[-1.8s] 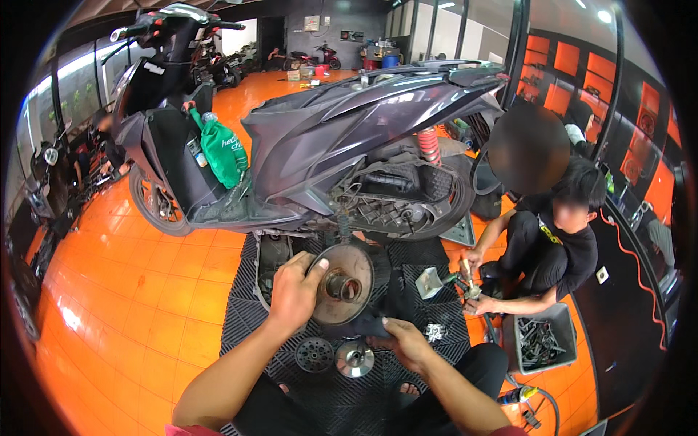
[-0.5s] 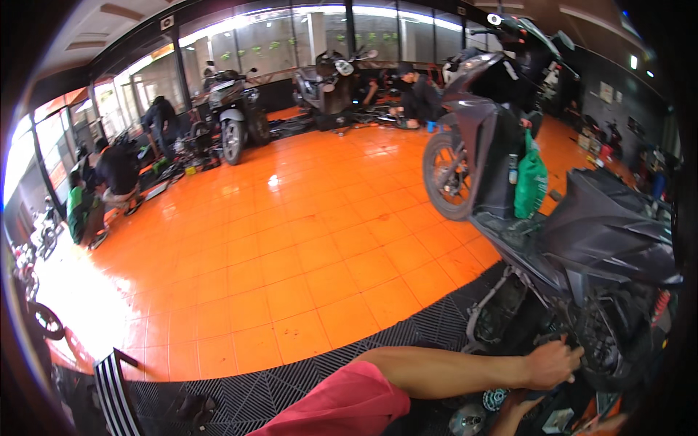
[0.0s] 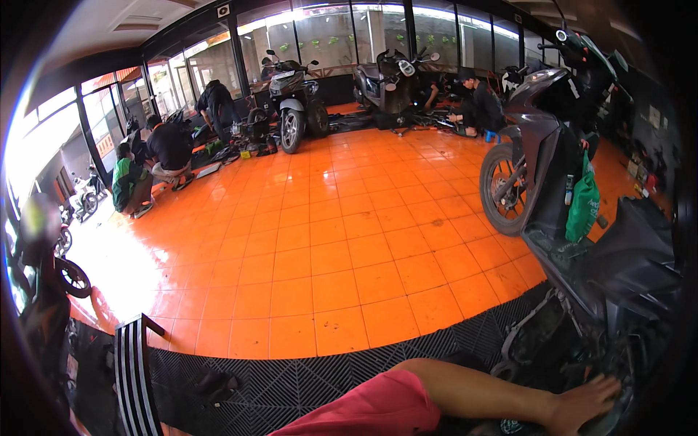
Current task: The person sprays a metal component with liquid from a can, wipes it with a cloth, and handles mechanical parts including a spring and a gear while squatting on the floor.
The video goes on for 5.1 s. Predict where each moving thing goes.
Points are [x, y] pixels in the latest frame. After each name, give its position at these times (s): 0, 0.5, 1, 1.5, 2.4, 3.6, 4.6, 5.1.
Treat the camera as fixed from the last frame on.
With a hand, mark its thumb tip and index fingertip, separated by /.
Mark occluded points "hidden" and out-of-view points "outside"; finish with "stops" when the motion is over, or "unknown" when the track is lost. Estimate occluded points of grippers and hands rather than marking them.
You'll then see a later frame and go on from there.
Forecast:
round metal pulley disc: hidden hidden [581, 419] [584, 417] [593, 390] [575, 435] [573, 406] [585, 371]
dark blue cloth: hidden [590, 427] [587, 429] outside outside outside outside [537, 425]
left hand: outside/[615, 398] [608, 382]/[595, 397] outside/[605, 388] outside/[605, 392] [591, 403]/[604, 361] outside/[603, 419] [596, 374]/[589, 372] [600, 349]/[588, 350]
right hand: [570, 394]/[587, 386] [574, 407]/[596, 396] [560, 418]/[590, 401] [555, 429]/[575, 418] outside/[599, 424] outside/[542, 427] [584, 435]/[574, 417] [550, 432]/[552, 420]

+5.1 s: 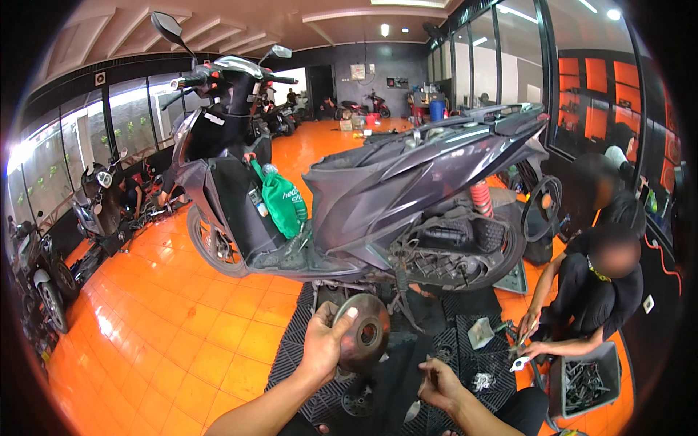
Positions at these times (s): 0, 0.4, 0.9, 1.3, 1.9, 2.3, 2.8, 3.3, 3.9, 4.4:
round metal pulley disc: [362, 332] [390, 332] [413, 349] [404, 351] [408, 348] [427, 353] [393, 340] [383, 336] [379, 337] [376, 334]
dark blue cloth: [401, 376] [411, 353] [428, 356] [436, 357] [438, 352] [436, 354] [433, 357] [417, 375] [401, 402] [402, 404]
left hand: [354, 309]/[345, 319] [397, 333]/[384, 339] [428, 360]/[399, 358] [421, 356]/[407, 344] [422, 350]/[413, 343] [430, 376]/[436, 347] [368, 313]/[378, 315] [359, 312]/[367, 310] stops
right hand: [420, 366]/[409, 360] [392, 380]/[405, 355] [418, 353]/[430, 336] [403, 380]/[426, 377] [399, 371]/[426, 364] [407, 364]/[404, 353] [433, 371]/[432, 346] [418, 398]/[416, 367] [416, 409]/[399, 372] [418, 383]/[417, 369]

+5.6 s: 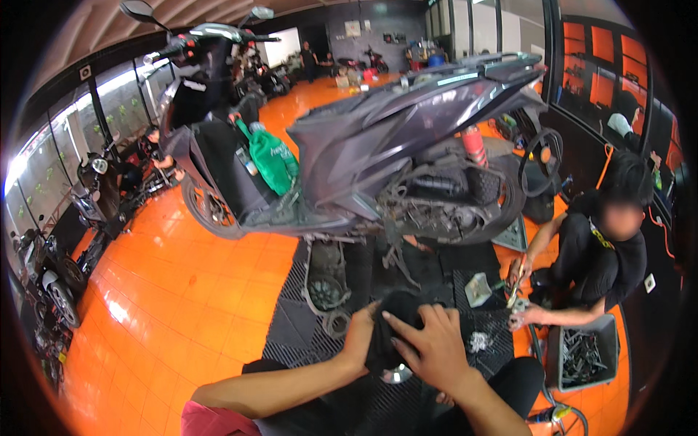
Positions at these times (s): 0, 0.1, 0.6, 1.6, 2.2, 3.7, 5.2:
round metal pulley disc: hidden hidden [400, 320] [415, 310] [413, 322] [389, 304] [380, 315]
dark blue cloth: [395, 325] [394, 331] [392, 363] [404, 384] [407, 393] [405, 361] [430, 348]
left hand: [383, 307]/[400, 305] [387, 310]/[400, 307] [397, 306]/[403, 310] [405, 351]/[412, 323] [416, 360]/[421, 332] [388, 306]/[388, 294] [366, 288]/[374, 287]
right hand: [393, 349]/[388, 317] [386, 352]/[387, 316] [394, 355]/[393, 343] [406, 328]/[394, 328] [402, 331]/[410, 327] [399, 328]/[404, 327] [425, 306]/[429, 301]

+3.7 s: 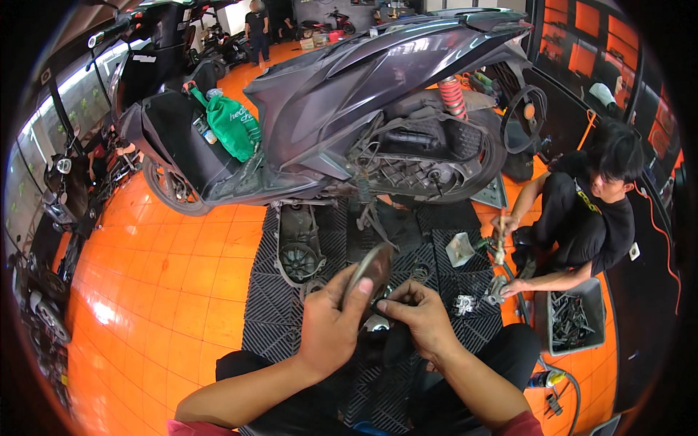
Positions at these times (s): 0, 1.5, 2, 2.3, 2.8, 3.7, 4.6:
round metal pulley disc: [369, 279] [359, 291] [364, 294] [371, 300] [368, 302] [372, 294] [366, 298]
dark blue cloth: [393, 340] [418, 323] [402, 338] [401, 342] [395, 344] [396, 339] [392, 347]
left hand: [368, 282]/[367, 266] [339, 261]/[349, 258] [357, 270]/[362, 267] [372, 280]/[373, 278] [370, 283]/[372, 282] [374, 281]/[375, 278] [375, 289]/[372, 284]
right hand: [382, 303]/[387, 301] [410, 276]/[413, 269] [404, 317]/[384, 306] [397, 326]/[384, 315] [390, 329]/[379, 319] [395, 325]/[382, 314] [385, 332]/[375, 323]

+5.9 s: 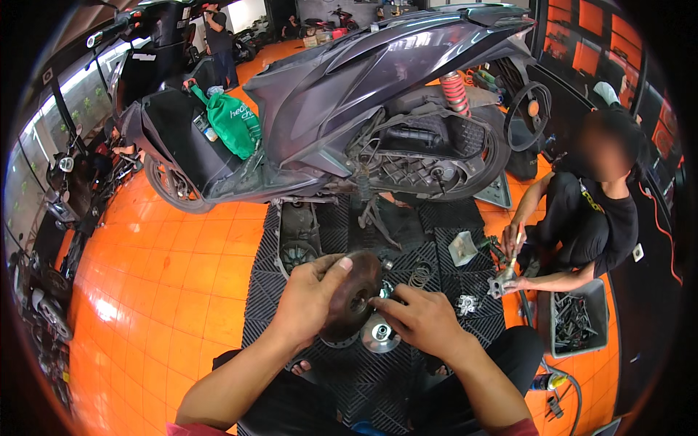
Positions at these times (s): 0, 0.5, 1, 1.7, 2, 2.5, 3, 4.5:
round metal pulley disc: [352, 296] [364, 302] [356, 298] [347, 273] [351, 273] [375, 289] [395, 292] [382, 287]
dark blue cloth: [409, 349] [399, 363] [407, 347] [414, 323] [413, 346] [384, 354] [400, 361] [390, 340]
left hand: [349, 261]/[354, 262] [368, 278]/[369, 276] [353, 262]/[358, 263] [299, 230]/[328, 233] [296, 233]/[327, 229] [346, 269]/[357, 259] [383, 343]/[396, 311] [387, 299]/[382, 281]
right hand: [390, 320]/[377, 301] [386, 328]/[374, 314] [385, 322]/[391, 307] [431, 302]/[420, 279] [409, 318]/[410, 302] [387, 320]/[386, 305] [399, 315]/[381, 308] [397, 300]/[401, 296]

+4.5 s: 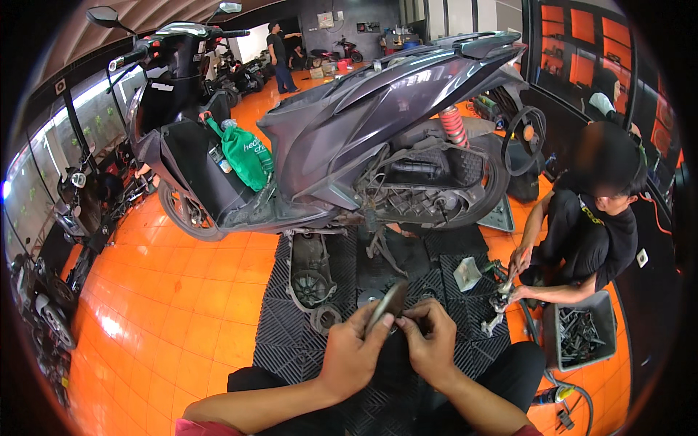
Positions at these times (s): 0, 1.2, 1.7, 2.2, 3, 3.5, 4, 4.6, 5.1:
round metal pulley disc: [386, 308] [318, 280] [323, 285] [324, 288] [332, 294] [367, 297] [384, 322] [434, 310] [429, 316]
dark blue cloth: [395, 358] [380, 398] [360, 358] [364, 350] [373, 328] [372, 326] [395, 338] [417, 377] [418, 386]
left hand: [390, 319]/[386, 304] [298, 258]/[307, 250] [307, 259]/[315, 253] [306, 262]/[315, 258] [314, 265]/[323, 259] [359, 287]/[364, 283] [393, 326]/[389, 313] [375, 314]/[393, 297] [395, 339]/[401, 319]
right hand: [401, 321]/[404, 317] [361, 380]/[368, 370] [369, 363]/[367, 370] [380, 416]/[379, 400] [386, 331]/[375, 317] [379, 359]/[380, 330] [369, 365]/[376, 356] [438, 342]/[417, 320] [440, 343]/[418, 325]

